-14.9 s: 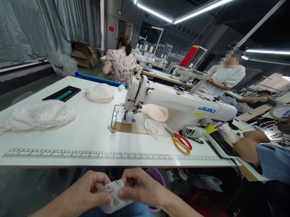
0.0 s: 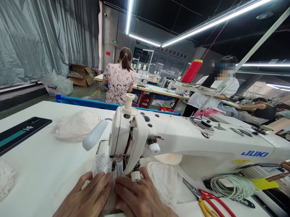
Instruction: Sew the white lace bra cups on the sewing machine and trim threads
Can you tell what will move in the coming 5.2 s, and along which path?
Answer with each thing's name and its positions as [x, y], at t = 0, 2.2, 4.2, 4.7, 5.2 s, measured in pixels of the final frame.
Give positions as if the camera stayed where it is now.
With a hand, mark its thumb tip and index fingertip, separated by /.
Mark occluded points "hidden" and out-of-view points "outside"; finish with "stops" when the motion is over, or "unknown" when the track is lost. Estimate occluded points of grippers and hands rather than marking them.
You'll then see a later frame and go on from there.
white lace bra cup: [101, 184] [92, 202] hidden hidden outside
left hand: [105, 207]/[114, 186] [96, 184]/[105, 173] unknown
right hand: [113, 202]/[116, 188] outside/[114, 184] unknown

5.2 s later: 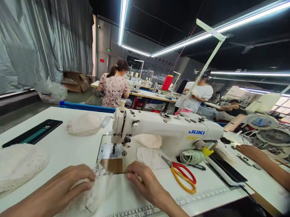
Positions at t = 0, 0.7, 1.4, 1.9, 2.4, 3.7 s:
white lace bra cup: [91, 196] [92, 191] [87, 171] [99, 158] [91, 157] [101, 149]
left hand: [90, 184]/[93, 181] [103, 182]/[100, 175] [104, 156]/[101, 156] [104, 144]/[107, 146] [107, 163]/[112, 163] [110, 155]/[115, 152]
right hand: [130, 175]/[127, 177] [107, 189]/[114, 182] [121, 160]/[115, 158] [115, 165]/[112, 164] [121, 166]/[117, 166] [120, 157]/[116, 159]

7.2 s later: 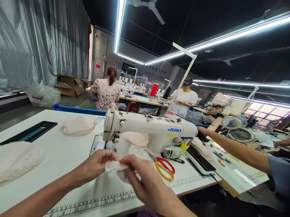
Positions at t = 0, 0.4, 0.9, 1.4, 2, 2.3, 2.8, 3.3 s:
white lace bra cup: [121, 171] [101, 178] [102, 171] [103, 169] stops
left hand: [118, 165]/[115, 168] [96, 157]/[95, 159] [101, 155]/[102, 158] [100, 153]/[96, 162] [103, 157]/[95, 161] [101, 157]/[96, 161] [103, 155]/[102, 159] [99, 157]/[103, 162]
right hand: [128, 173]/[119, 167] [110, 161]/[109, 157] [108, 158]/[111, 161] [106, 156]/[112, 158] [106, 155]/[111, 162] [110, 155]/[110, 161] [106, 158]/[107, 157] [102, 165]/[106, 162]

